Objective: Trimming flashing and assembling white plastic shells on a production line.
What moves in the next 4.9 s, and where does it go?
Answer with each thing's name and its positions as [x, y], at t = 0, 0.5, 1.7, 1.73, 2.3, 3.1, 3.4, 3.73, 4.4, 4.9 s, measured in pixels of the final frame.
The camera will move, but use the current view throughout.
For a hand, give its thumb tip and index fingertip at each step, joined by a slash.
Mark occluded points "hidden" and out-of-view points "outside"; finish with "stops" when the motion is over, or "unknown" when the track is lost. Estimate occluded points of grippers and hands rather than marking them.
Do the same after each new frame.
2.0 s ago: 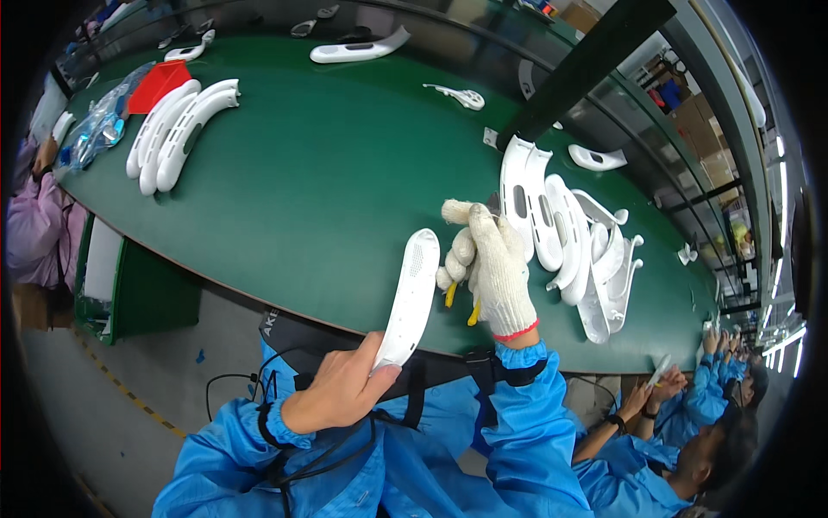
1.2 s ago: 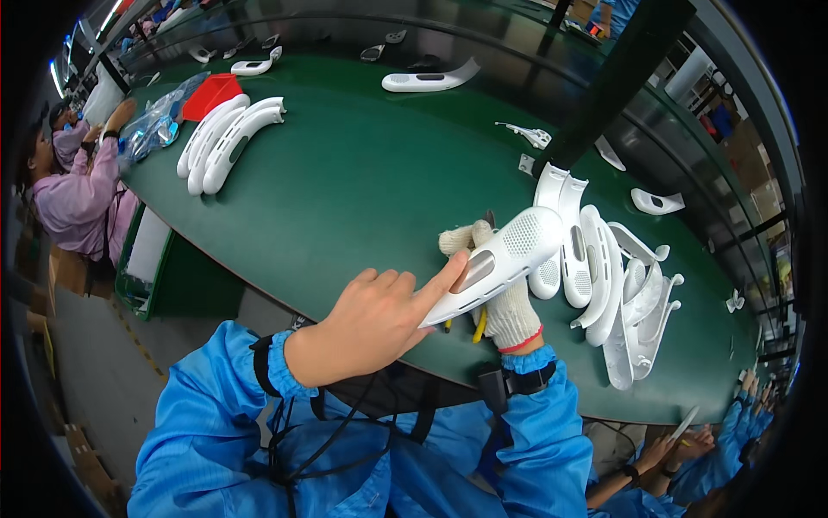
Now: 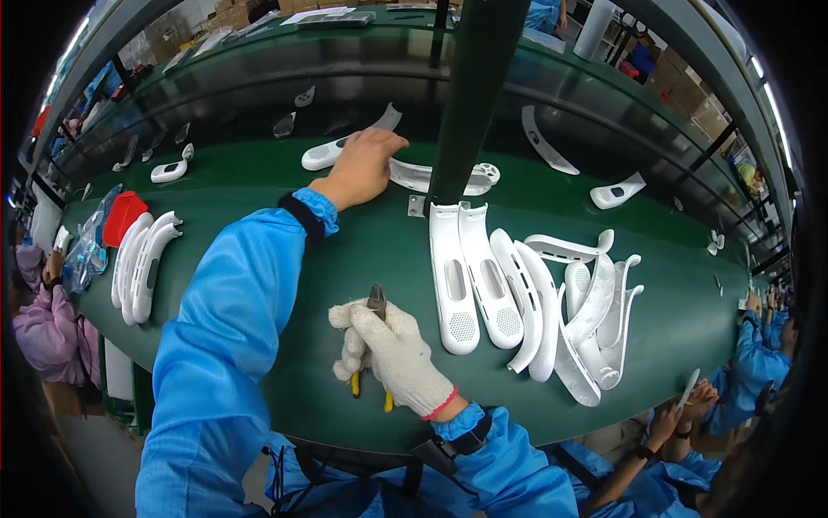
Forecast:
white curved plastic shell: [437, 179] [419, 304] stops
white curved plastic shell: [347, 145] [365, 141] [352, 408] [353, 410] [357, 435] [365, 430] [364, 446] [360, 451] stops
yellow-handled cutting pliers: [375, 342] [371, 344] [423, 337] [426, 340] [369, 403] [353, 405] [355, 432] [353, 428] [346, 424] [352, 410]
left hand: [381, 160]/[401, 145] [346, 160]/[335, 140] [352, 343]/[345, 326] [352, 344]/[345, 327] [356, 368]/[354, 360] [358, 448]/[384, 447] [351, 449]/[397, 469] [348, 431]/[397, 455] [348, 430]/[399, 455] [346, 431]/[400, 463]
right hand: [361, 307]/[340, 321] [352, 308]/[338, 320] [443, 292]/[405, 297] [445, 295]/[407, 300] [375, 360]/[347, 362] [336, 375]/[331, 363] [346, 408]/[336, 390] [354, 404]/[340, 391] [334, 389]/[332, 397] [342, 371]/[339, 381]

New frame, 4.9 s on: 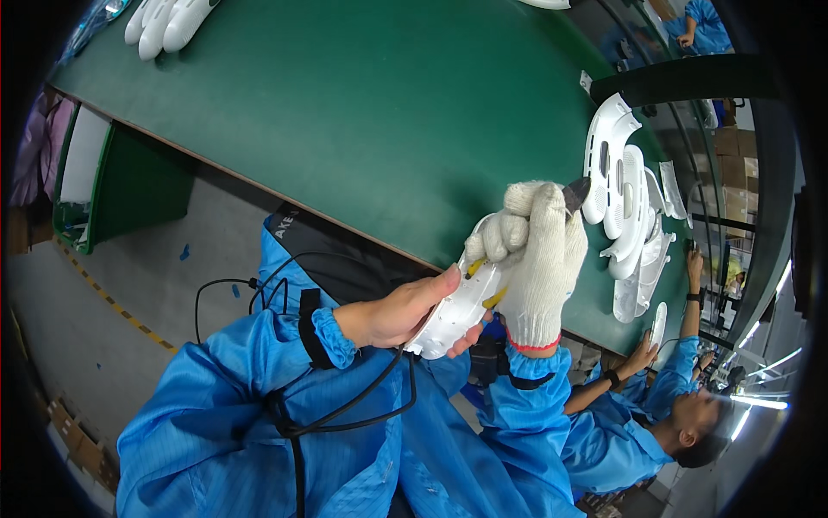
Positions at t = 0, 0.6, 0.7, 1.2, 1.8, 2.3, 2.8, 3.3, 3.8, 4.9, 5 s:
white curved plastic shell: [462, 295] [466, 298] [466, 298] [467, 294] [470, 287] [467, 287] [469, 286] [468, 285] [484, 257] [491, 257] [491, 257]
yellow-handled cutting pliers: [533, 236] [536, 235] [536, 233] [542, 233] [549, 245] [546, 239] [548, 243] [544, 238] [560, 248] [544, 266] [544, 266]
left hand: [451, 260]/[488, 315] [454, 273]/[488, 323] [454, 273]/[488, 326] [453, 269]/[490, 319] [455, 268]/[488, 313] [455, 271]/[484, 319] [454, 266]/[488, 312] [452, 288]/[479, 305] [461, 297]/[470, 301] [463, 298]/[464, 315] [464, 299]/[465, 316]
right hand: [555, 187]/[520, 196] [559, 190]/[525, 196] [558, 189]/[525, 195] [568, 189]/[534, 193] [569, 198]/[543, 206] [565, 191]/[535, 197] [570, 195]/[540, 202] [563, 191]/[532, 197] [590, 205]/[557, 201] [578, 225]/[543, 228] [577, 224]/[542, 228]

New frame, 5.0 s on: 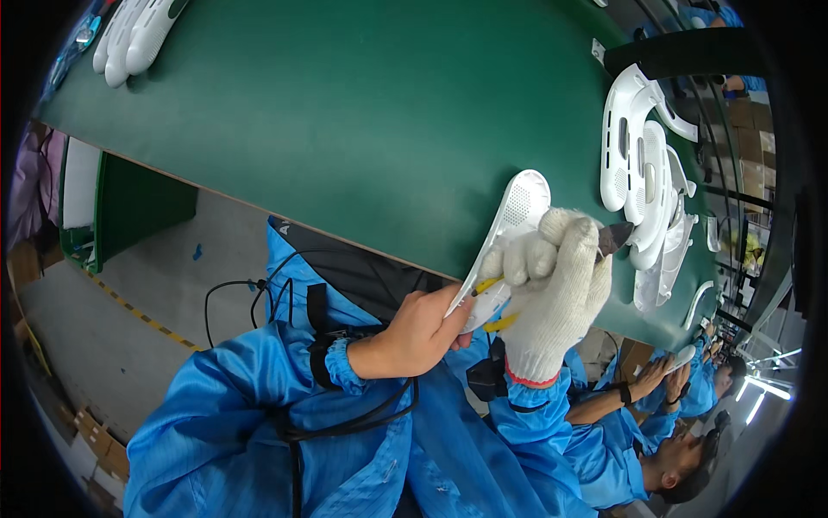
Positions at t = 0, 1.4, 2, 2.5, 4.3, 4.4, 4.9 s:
white curved plastic shell: [499, 250] [498, 248] [503, 255] [500, 256] [647, 19] stops
yellow-handled cutting pliers: [555, 269] [561, 261] [565, 255] [563, 261] [559, 125] [559, 127] [678, 164]
left hand: [469, 298]/[472, 314] [468, 297]/[471, 311] [467, 304]/[466, 319] [467, 308]/[469, 314] outside outside outside
right hand: [593, 221]/[553, 224] [584, 213]/[552, 221] [589, 224]/[556, 217] [590, 223]/[559, 224] [572, 77]/[542, 80] [573, 77]/[543, 80] [712, 126]/[691, 114]

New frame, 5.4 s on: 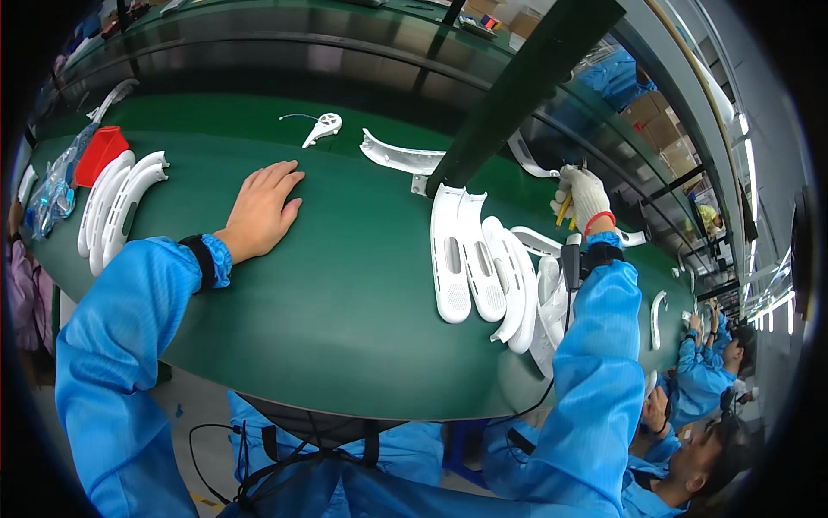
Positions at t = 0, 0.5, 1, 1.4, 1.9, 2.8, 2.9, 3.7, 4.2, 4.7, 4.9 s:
white curved plastic shell: [528, 158] [527, 161] [549, 182] [549, 182] [549, 182] [577, 231] [574, 237] [302, 322] [311, 373] [349, 404] [358, 405]
yellow-handled cutting pliers: [574, 197] [552, 192] [582, 212] [586, 215] [586, 215] [618, 226] [618, 230] [349, 374] [409, 370] [430, 379] [428, 380]
right hand: [567, 168]/[563, 174] [549, 168]/[548, 174] [577, 202]/[576, 210] [578, 202]/[578, 208] [568, 203]/[572, 212] [609, 206]/[614, 214] [609, 208]/[616, 214] [333, 383]/[299, 359] [389, 363]/[378, 339] [427, 366]/[408, 350] [438, 346]/[407, 347]

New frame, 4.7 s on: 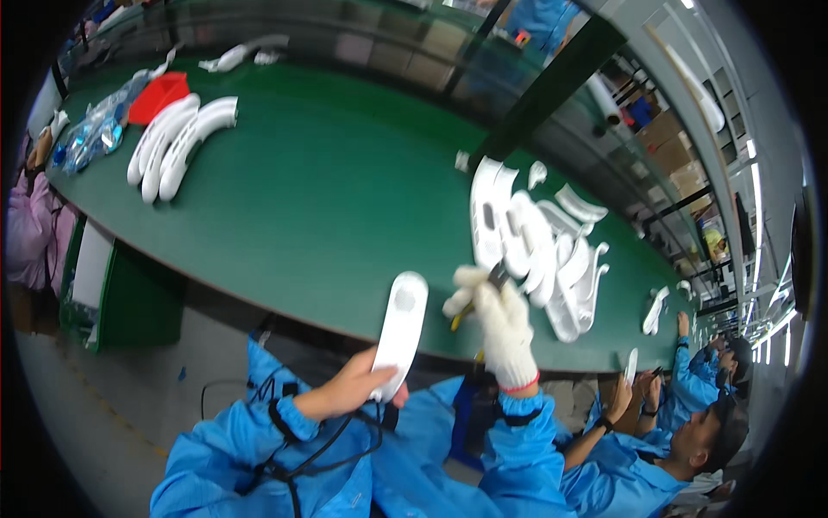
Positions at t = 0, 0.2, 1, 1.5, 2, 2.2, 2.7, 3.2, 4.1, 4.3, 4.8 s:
yellow-handled cutting pliers: [481, 300] [485, 293] [432, 288] [432, 286] [432, 283] [429, 282] [448, 290] [450, 289] [437, 292] [436, 293] [441, 259]
left hand: [393, 365]/[404, 366] [402, 364]/[411, 368] [402, 367]/[415, 369] [382, 328]/[424, 352] [387, 329]/[425, 362] [388, 331]/[426, 364] [390, 332]/[433, 350] [394, 337]/[434, 355] [393, 333]/[432, 361] [392, 333]/[433, 358] [405, 367]/[419, 374]
right hand: [482, 286]/[464, 276] [496, 261]/[469, 265] [432, 256]/[416, 263] [431, 252]/[414, 265] [429, 250]/[412, 265] [423, 252]/[410, 263] [450, 251]/[435, 264] [450, 254]/[436, 265] [435, 260]/[421, 269] [433, 258]/[420, 268] [445, 217]/[429, 232]

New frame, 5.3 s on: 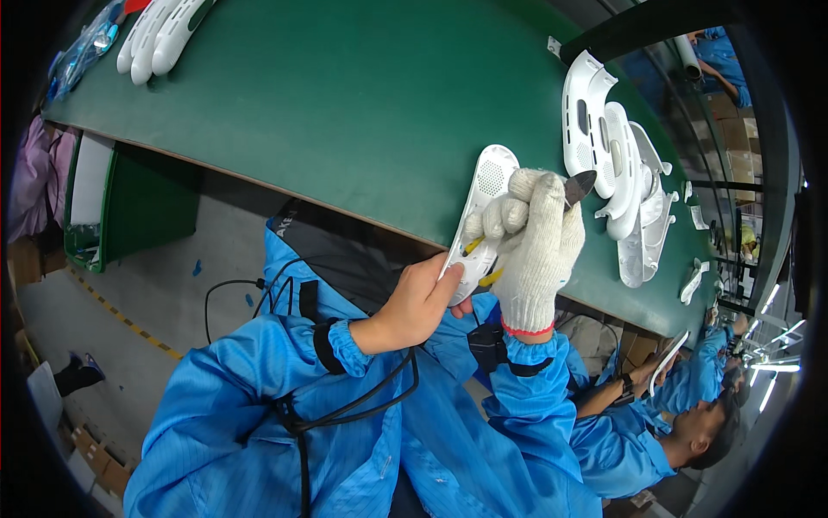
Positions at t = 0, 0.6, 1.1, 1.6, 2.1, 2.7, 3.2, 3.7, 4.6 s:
yellow-handled cutting pliers: [533, 220] [526, 240] [532, 243] [533, 249] [523, 245] [546, 229] [545, 223] [525, 237] [603, 247]
left hand: [457, 265]/[470, 279] [460, 267]/[473, 280] [459, 267]/[469, 281] [460, 264]/[470, 281] [461, 267]/[473, 278] [460, 264]/[469, 280] [460, 265]/[468, 283] [460, 261]/[468, 276] [462, 277]/[458, 264]
right hand: [554, 177]/[522, 181] [545, 203]/[514, 202] [543, 212]/[518, 205] [537, 224]/[515, 211] [540, 230]/[513, 221] [562, 188]/[534, 193] [554, 186]/[533, 188] [538, 199]/[516, 200] [622, 212]/[593, 191]

